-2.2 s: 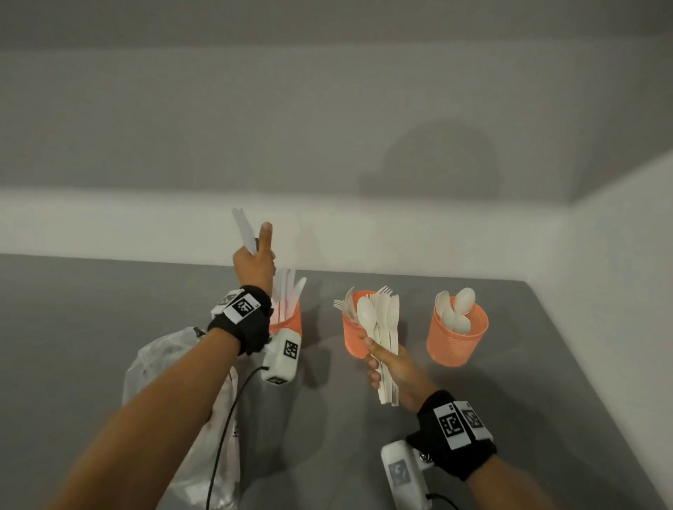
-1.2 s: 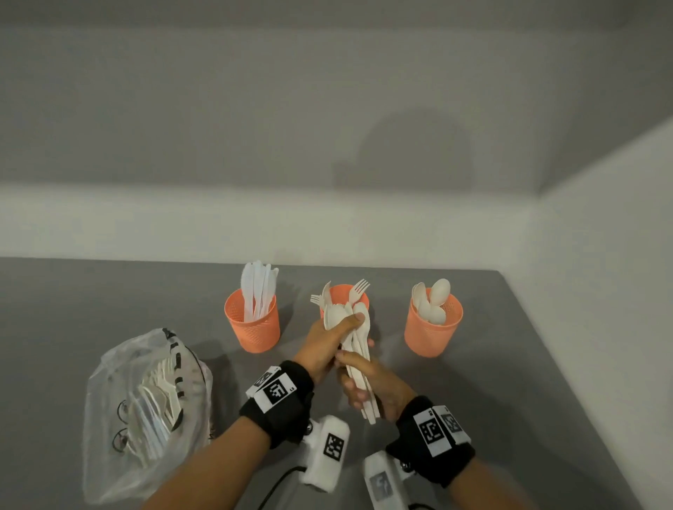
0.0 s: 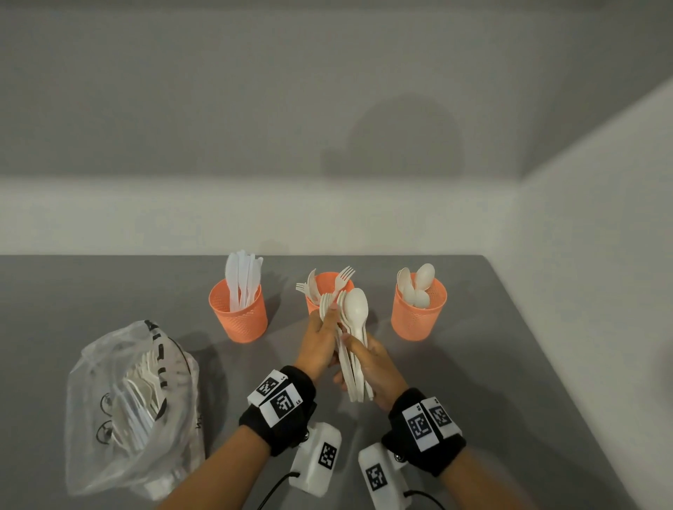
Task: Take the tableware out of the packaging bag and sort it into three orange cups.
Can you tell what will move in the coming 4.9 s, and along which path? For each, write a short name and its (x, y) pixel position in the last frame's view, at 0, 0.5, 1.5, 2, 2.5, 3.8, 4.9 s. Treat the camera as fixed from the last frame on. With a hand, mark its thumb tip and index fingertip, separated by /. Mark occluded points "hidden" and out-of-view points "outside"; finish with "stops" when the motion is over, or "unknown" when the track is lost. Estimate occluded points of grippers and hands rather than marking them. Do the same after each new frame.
translucent plastic packaging bag: (135, 410) (135, 410) (135, 410) (135, 410) (135, 410) (167, 404) (152, 405)
bunch of white plastic spoons and forks: (355, 342) (369, 344) (463, 259) (428, 278) hidden hidden hidden
few white plastic forks: (335, 336) (339, 336) (328, 255) (344, 271) hidden hidden hidden
left hand: (335, 303)/(345, 306) (338, 307)/(349, 309) (335, 237)/(337, 246) (343, 264)/(348, 255) (358, 248)/(343, 231) (102, 410)/(126, 365) (86, 422)/(102, 384)
right hand: (341, 333)/(330, 335) (352, 333)/(332, 337) (443, 240)/(444, 258) (413, 269)/(422, 260) (417, 243)/(431, 234) (132, 421)/(174, 415) (142, 416)/(168, 382)

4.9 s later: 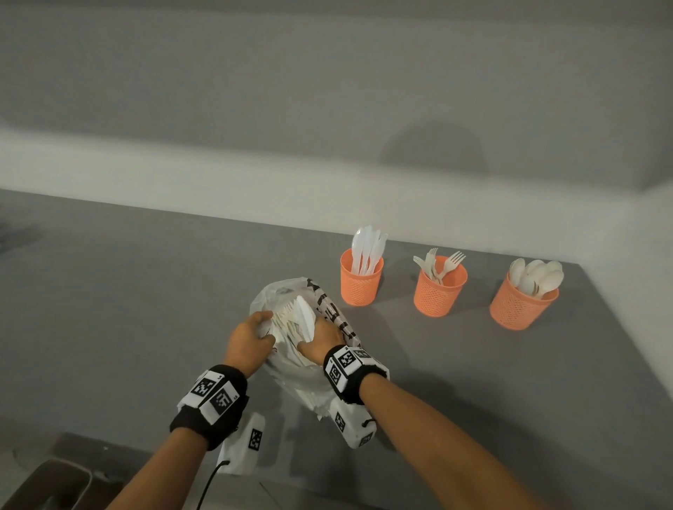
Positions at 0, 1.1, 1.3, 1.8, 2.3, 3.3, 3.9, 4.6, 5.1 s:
translucent plastic packaging bag: (300, 339) (302, 346) (320, 328) stops
bunch of mixed white plastic cutlery: (303, 321) (327, 289) (384, 268) (475, 265) (457, 278) (461, 300) (462, 300) (474, 296) (471, 293)
left hand: (265, 338)/(271, 314) (268, 289)/(268, 276) (324, 259)/(329, 252) (446, 281)/(485, 310) (486, 274)/(472, 274) (483, 276)/(481, 291) (456, 279)/(456, 291) (451, 270)/(449, 277) (450, 275)/(453, 276)
right hand: (296, 345)/(308, 324) (315, 281)/(321, 272) (372, 244)/(377, 244) (455, 264)/(474, 250) (444, 289)/(467, 259) (442, 300)/(442, 302) (452, 290)/(441, 293) (456, 294)/(448, 290) (454, 289)/(441, 291)

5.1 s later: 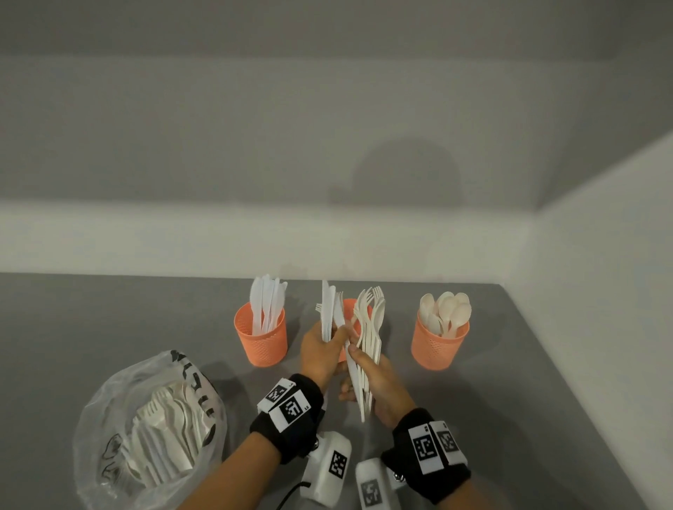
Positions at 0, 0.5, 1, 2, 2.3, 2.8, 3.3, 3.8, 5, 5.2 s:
bunch of mixed white plastic cutlery: (366, 347) (373, 346) (367, 342) (375, 345) (384, 347) (380, 360) (393, 363) (391, 366) (418, 357) (417, 358)
few white plastic knives: (329, 326) (276, 284) (259, 292) hidden hidden hidden hidden hidden hidden hidden
bunch of white plastic forks: hidden hidden hidden (342, 341) (324, 323) (347, 363) (325, 328) (354, 358) (352, 312) hidden
left hand: (345, 326)/(349, 326) (291, 262)/(285, 284) (272, 270)/(266, 288) (340, 317)/(350, 332) (324, 295)/(344, 310) (368, 331)/(373, 335) (328, 310)/(336, 304) (373, 333)/(380, 341) (378, 307)/(373, 312) (395, 286)/(393, 284)
right hand: (346, 344)/(335, 348) (360, 343)/(347, 343) (356, 337)/(345, 342) (359, 343)/(343, 344) (370, 345)/(360, 350) (369, 347)/(355, 361) (378, 353)/(358, 362) (375, 349)/(358, 365) (422, 349)/(401, 353) (421, 347)/(401, 349)

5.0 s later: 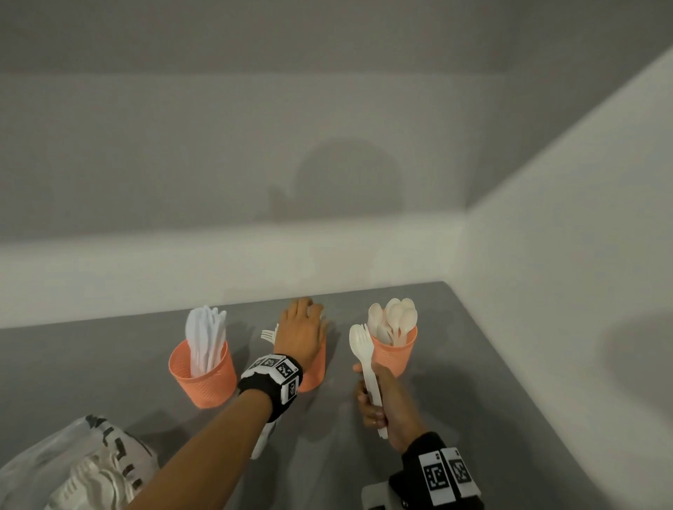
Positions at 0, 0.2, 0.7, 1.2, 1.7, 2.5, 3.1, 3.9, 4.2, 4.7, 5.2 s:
translucent plastic packaging bag: (79, 468) (79, 468) (79, 468) (79, 468) (79, 468) (79, 468) outside outside outside outside outside
bunch of mixed white plastic cutlery: (369, 373) (368, 374) (366, 393) (425, 298) (405, 321) hidden hidden hidden hidden hidden hidden
single white plastic fork: hidden hidden (355, 387) (312, 303) (305, 326) hidden hidden hidden hidden hidden hidden
bunch of mixed white plastic cutlery: hidden hidden hidden hidden hidden hidden hidden (96, 495) (99, 501) (90, 494) (148, 407)
left hand: (326, 326)/(323, 331) (339, 303)/(337, 300) (339, 349)/(338, 347) (294, 272)/(301, 262) (295, 304)/(302, 296) (319, 319)/(294, 291) (32, 424)/(40, 416) outside/(32, 491) outside/(29, 496) outside/(21, 494) (16, 447)/(37, 429)
right hand: (372, 364)/(352, 371) (370, 362)/(351, 367) (365, 380)/(356, 396) (418, 302)/(414, 294) (405, 320)/(403, 307) (379, 297)/(402, 274) (70, 449)/(68, 452) outside/(126, 489) outside/(127, 506) outside/(81, 506) (121, 407)/(112, 401)

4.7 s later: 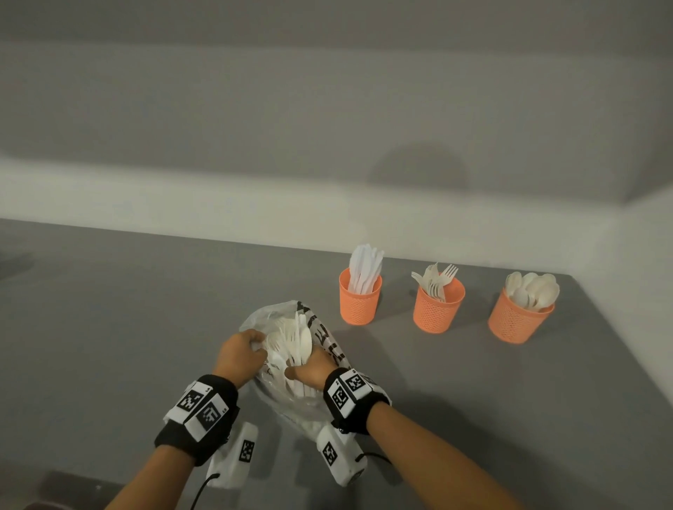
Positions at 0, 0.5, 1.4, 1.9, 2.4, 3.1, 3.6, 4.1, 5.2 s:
translucent plastic packaging bag: (292, 365) (319, 377) (332, 329) stops
bunch of mixed white plastic cutlery: (297, 349) (370, 292) (486, 293) (461, 319) (453, 301) (476, 320) (466, 322) (476, 324) (461, 306)
bunch of white plastic knives: hidden hidden hidden hidden hidden hidden hidden (437, 313) (363, 268)
left hand: (258, 351)/(261, 335) (295, 294)/(300, 289) (508, 299)/(487, 301) (480, 298)/(479, 308) (478, 302)/(460, 295) (466, 290)/(461, 302) (456, 308)/(454, 316) (433, 298)/(442, 300) (356, 252)/(353, 257)
right hand: (282, 371)/(288, 356) (350, 289)/(352, 281) (470, 302)/(469, 292) (445, 328)/(443, 329) (446, 326)/(443, 320) (461, 308)/(452, 317) (460, 312)/(447, 324) (460, 313)/(443, 320) (445, 303)/(443, 311)

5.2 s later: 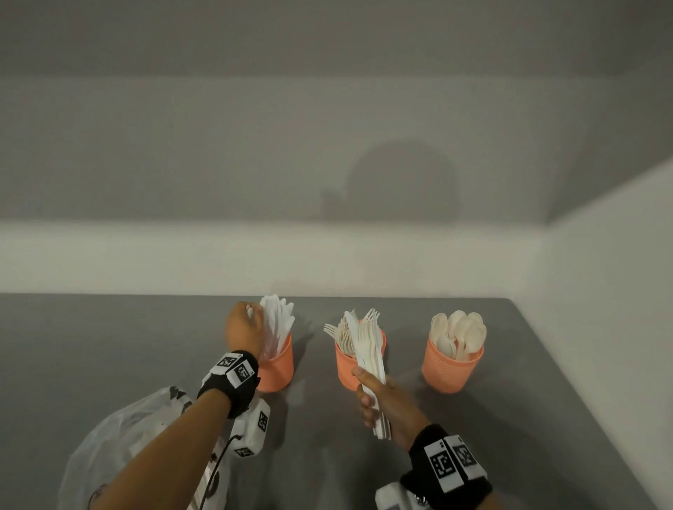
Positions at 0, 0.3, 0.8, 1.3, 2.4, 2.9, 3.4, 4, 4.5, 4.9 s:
bunch of mixed white plastic cutlery: (371, 370) (370, 373) (382, 379) (385, 359) (374, 389) (382, 387) (361, 389) (373, 378) (380, 384) (382, 386)
few white plastic knives: hidden hidden (352, 342) (359, 336) (346, 389) (340, 376) (318, 372) (242, 292) (270, 314) hidden
left hand: (257, 307)/(256, 312) (293, 293)/(295, 290) (337, 309)/(340, 317) (387, 331)/(372, 327) (386, 360)/(381, 364) (366, 344)/(364, 350) (318, 340)/(328, 354) (252, 271)/(256, 298) (275, 298)/(265, 294) (361, 349)/(369, 367)
right hand: (352, 368)/(352, 378) (353, 370)/(351, 376) (362, 371)/(359, 382) (371, 374)/(372, 379) (357, 392)/(359, 411) (367, 372)/(358, 379) (345, 382)/(337, 394) (364, 366)/(356, 379) (374, 366)/(363, 379) (370, 369)/(360, 376)

